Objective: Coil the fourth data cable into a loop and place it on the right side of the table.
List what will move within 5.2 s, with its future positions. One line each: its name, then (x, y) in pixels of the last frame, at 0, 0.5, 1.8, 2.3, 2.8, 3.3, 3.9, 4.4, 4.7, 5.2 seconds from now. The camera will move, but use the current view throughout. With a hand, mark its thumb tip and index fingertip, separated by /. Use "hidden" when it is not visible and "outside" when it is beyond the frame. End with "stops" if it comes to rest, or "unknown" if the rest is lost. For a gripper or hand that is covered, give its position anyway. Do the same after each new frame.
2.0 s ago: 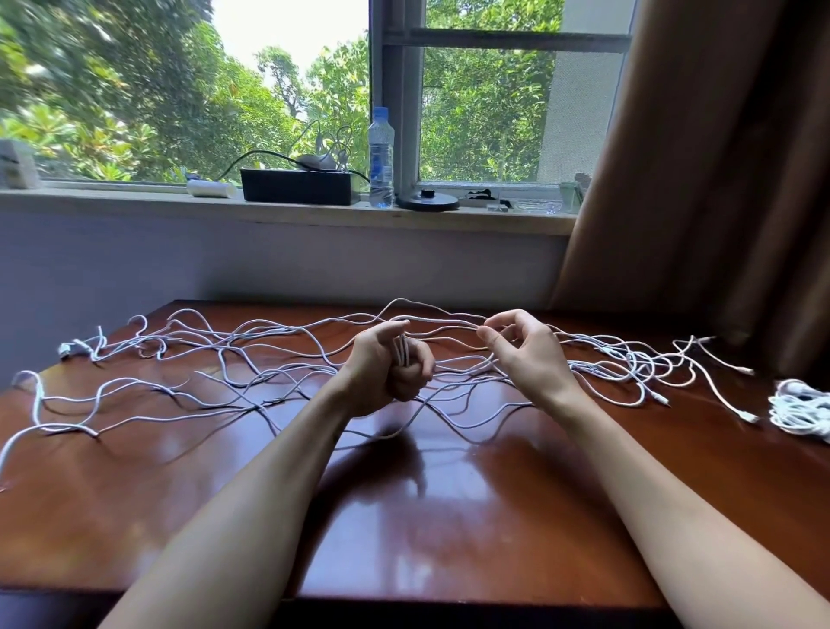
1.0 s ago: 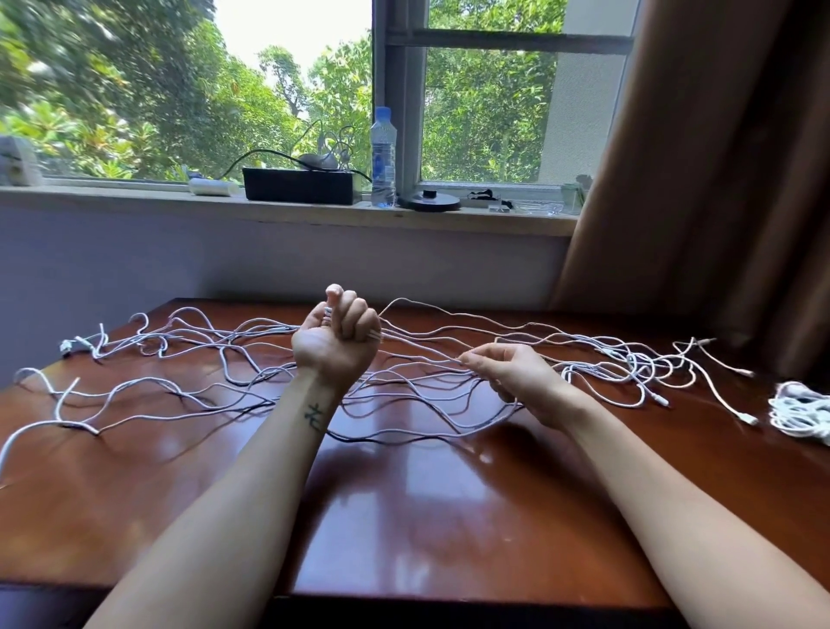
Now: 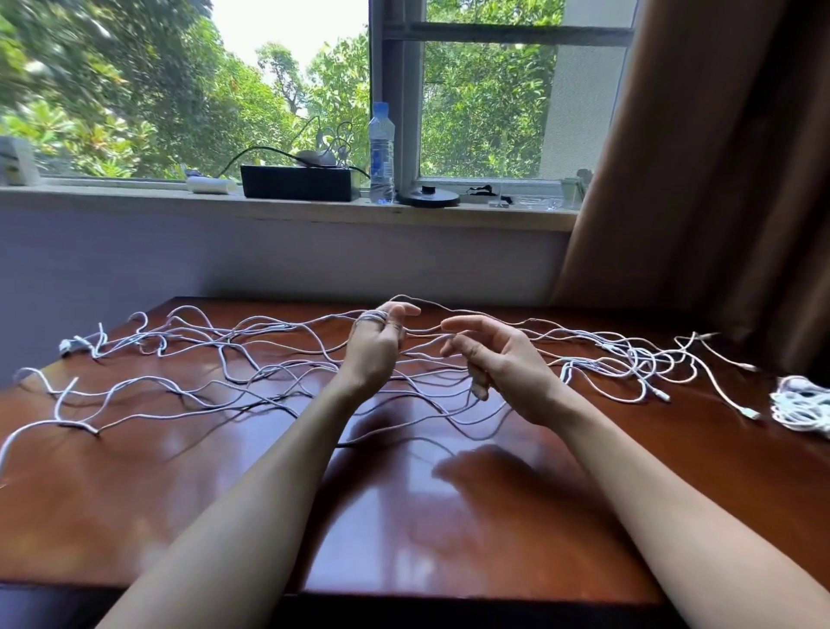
white data cable: (373, 318) (406, 340) (365, 323) (361, 322) (365, 316) (387, 328) (416, 348) (422, 365) (421, 364) (401, 334)
left hand: (398, 302)/(416, 313) (446, 352)/(436, 367) (369, 305)/(387, 294) (346, 303)/(364, 308) (384, 307)/(374, 271) (423, 332)/(421, 290) (450, 348)/(445, 392) (444, 357)/(437, 398) (436, 342)/(444, 390) (407, 311)/(420, 349)
right hand: (455, 340)/(444, 327) (471, 322)/(466, 304) (444, 361)/(455, 371) (435, 387)/(432, 370) (448, 348)/(444, 321) (463, 337)/(458, 314) (466, 326)/(473, 303) (476, 321)/(464, 315) (478, 330)/(466, 305) (463, 335)/(484, 352)

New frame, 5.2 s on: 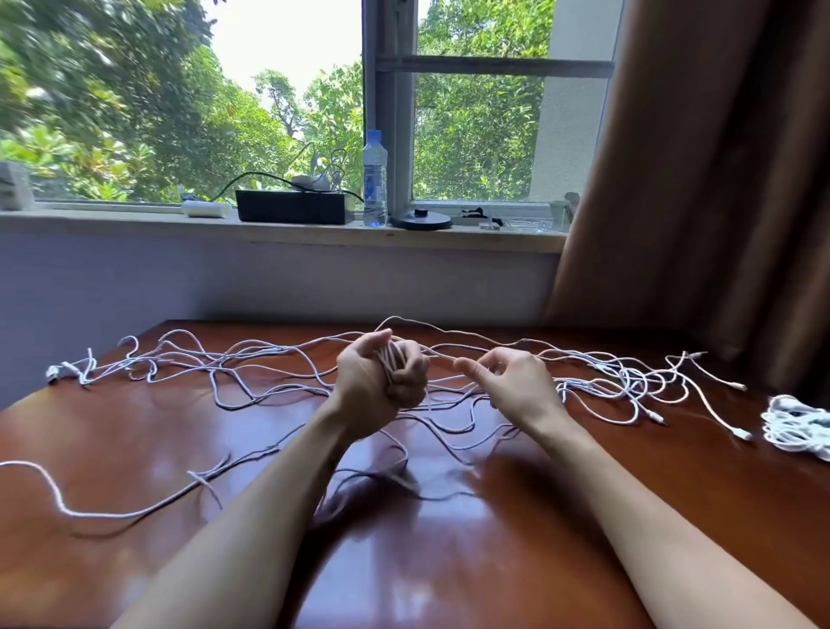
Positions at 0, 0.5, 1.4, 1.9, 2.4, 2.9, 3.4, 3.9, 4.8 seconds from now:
white data cable: (393, 358) (349, 343) (333, 334) (374, 348) (400, 361) (407, 361) (412, 381) (396, 362) (354, 340)
left hand: (399, 336)/(411, 374) (352, 325)/(361, 341) (351, 314)/(346, 298) (402, 346)/(413, 316) (434, 378)/(402, 398) (431, 355)/(441, 400) (429, 354)/(454, 404) (402, 335)/(436, 370) (334, 321)/(387, 302)
right hand: (455, 358)/(476, 375) (454, 371)/(452, 370) (429, 410)/(423, 391) (447, 367)/(438, 353) (454, 359)/(452, 339) (469, 340)/(480, 347) (466, 348)/(475, 354) (470, 355)/(473, 357) (432, 414)/(432, 410)

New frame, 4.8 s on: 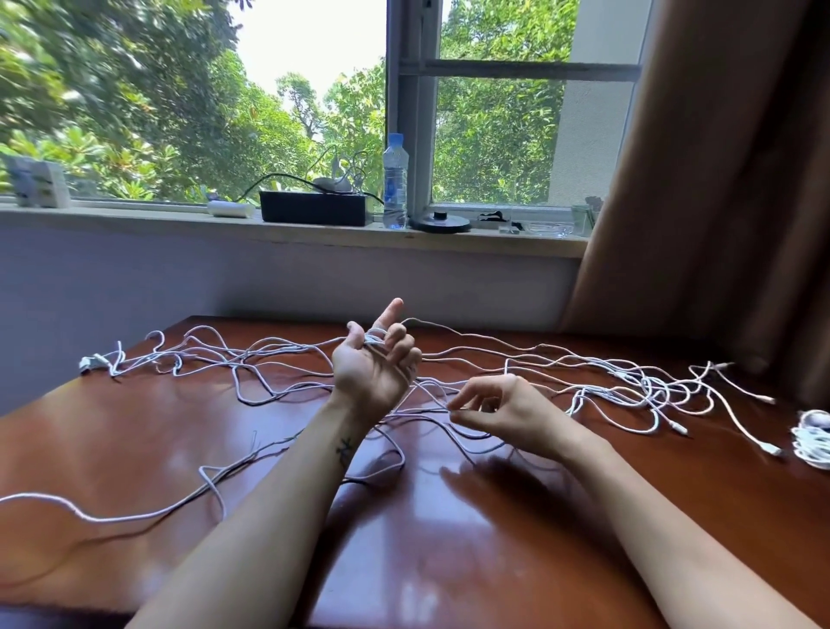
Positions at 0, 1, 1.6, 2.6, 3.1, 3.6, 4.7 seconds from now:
white data cable: (375, 341) (384, 338) (389, 342) (443, 402) (445, 403) (446, 388) (469, 363)
left hand: (355, 321)/(407, 304) (406, 320)/(395, 294) (412, 327)/(409, 305) (434, 332)/(471, 439) (435, 333)/(479, 441) (425, 323)/(455, 401) (451, 360)/(450, 374)
right hand: (450, 417)/(451, 413) (457, 403)/(453, 400) (462, 380)/(447, 371) (455, 389)/(437, 378) (459, 390)/(451, 382) (458, 381)/(460, 390) (490, 347)/(487, 363)

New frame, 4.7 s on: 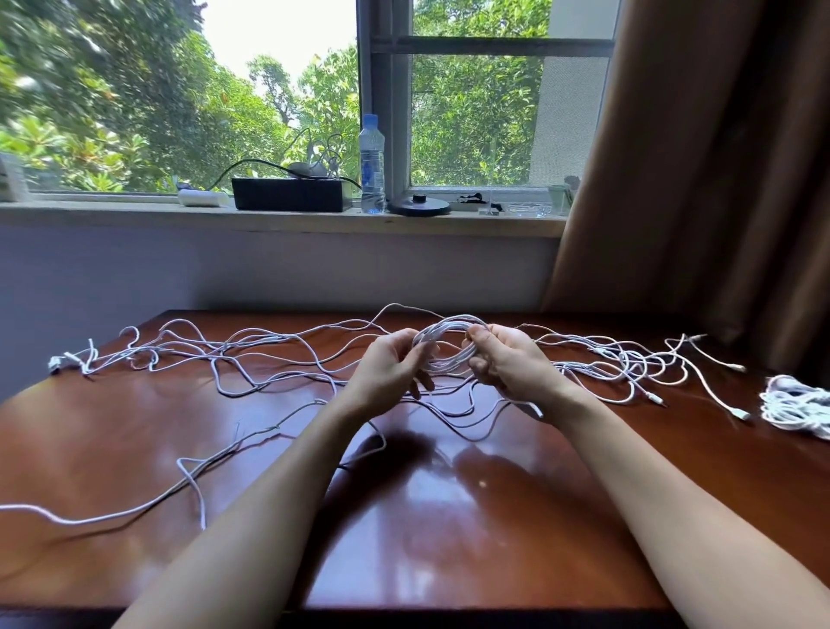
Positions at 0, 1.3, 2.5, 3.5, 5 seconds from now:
white data cable: (450, 344) (455, 356) (434, 356) (472, 375) (432, 351)
left hand: (432, 342)/(432, 356) (435, 344)/(428, 366) (427, 346)/(412, 369) (452, 356)/(463, 369) (411, 336)/(418, 342)
right hand: (470, 327)/(468, 343) (489, 336)/(499, 340) (449, 349)/(448, 349) (472, 339)/(465, 355) (458, 367)/(443, 368)

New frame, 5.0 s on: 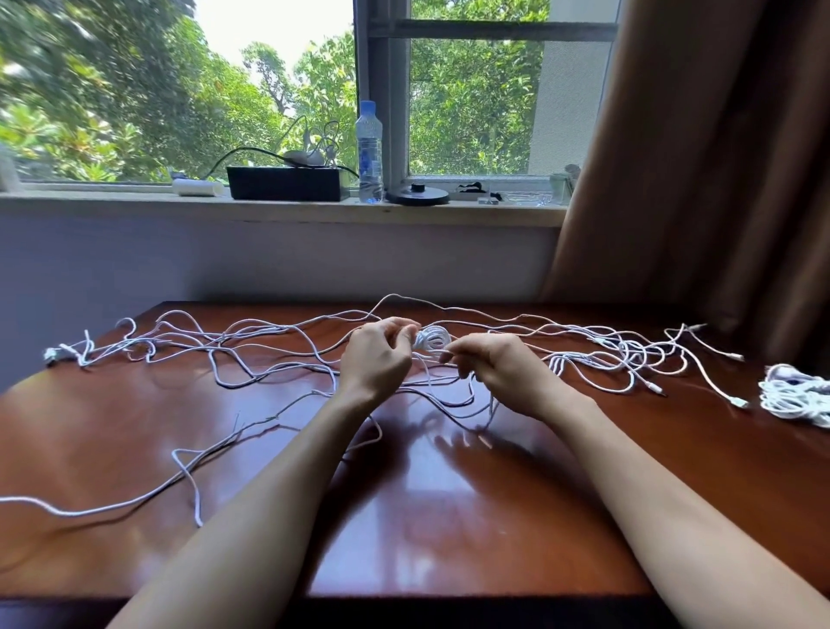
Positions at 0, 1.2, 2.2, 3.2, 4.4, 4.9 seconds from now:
white data cable: (432, 341) (463, 353) (433, 337) (458, 359) (445, 364) (448, 370)
left hand: (411, 326)/(417, 332) (434, 340)/(451, 351) (406, 325)/(416, 332) (459, 355)/(453, 354) (440, 368)/(442, 364) (448, 369)/(450, 366)
right hand: (458, 357)/(443, 358) (482, 346)/(465, 348) (441, 357)/(433, 367) (461, 338)/(459, 336) (459, 349)/(447, 342) (462, 335)/(451, 328)

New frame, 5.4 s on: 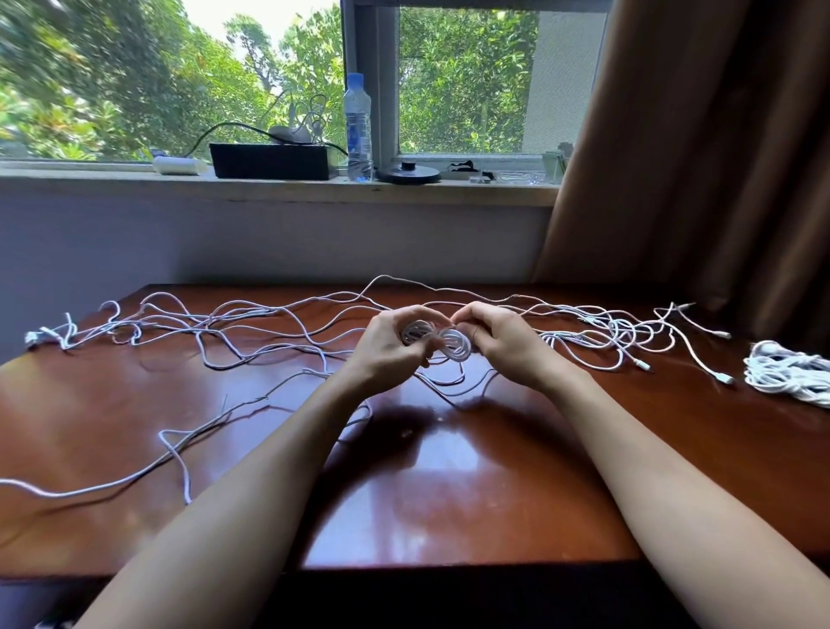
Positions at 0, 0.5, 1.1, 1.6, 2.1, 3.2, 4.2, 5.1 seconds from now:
white data cable: (440, 340) (439, 343) (441, 344) (441, 342) (444, 341) (427, 329) (473, 322) (734, 370)
left hand: (439, 339)/(447, 326) (439, 344)/(448, 331) (440, 345)/(449, 332) (444, 338)/(446, 328) (442, 341)/(450, 326) (420, 327)/(425, 317) (471, 329)/(472, 317) (710, 374)/(713, 362)
right hand: (461, 328)/(451, 330) (464, 321)/(456, 316) (457, 331)/(454, 323) (454, 333)/(449, 324) (455, 334)/(449, 327) (448, 335)/(445, 323) (496, 323)/(497, 316) (770, 380)/(775, 372)

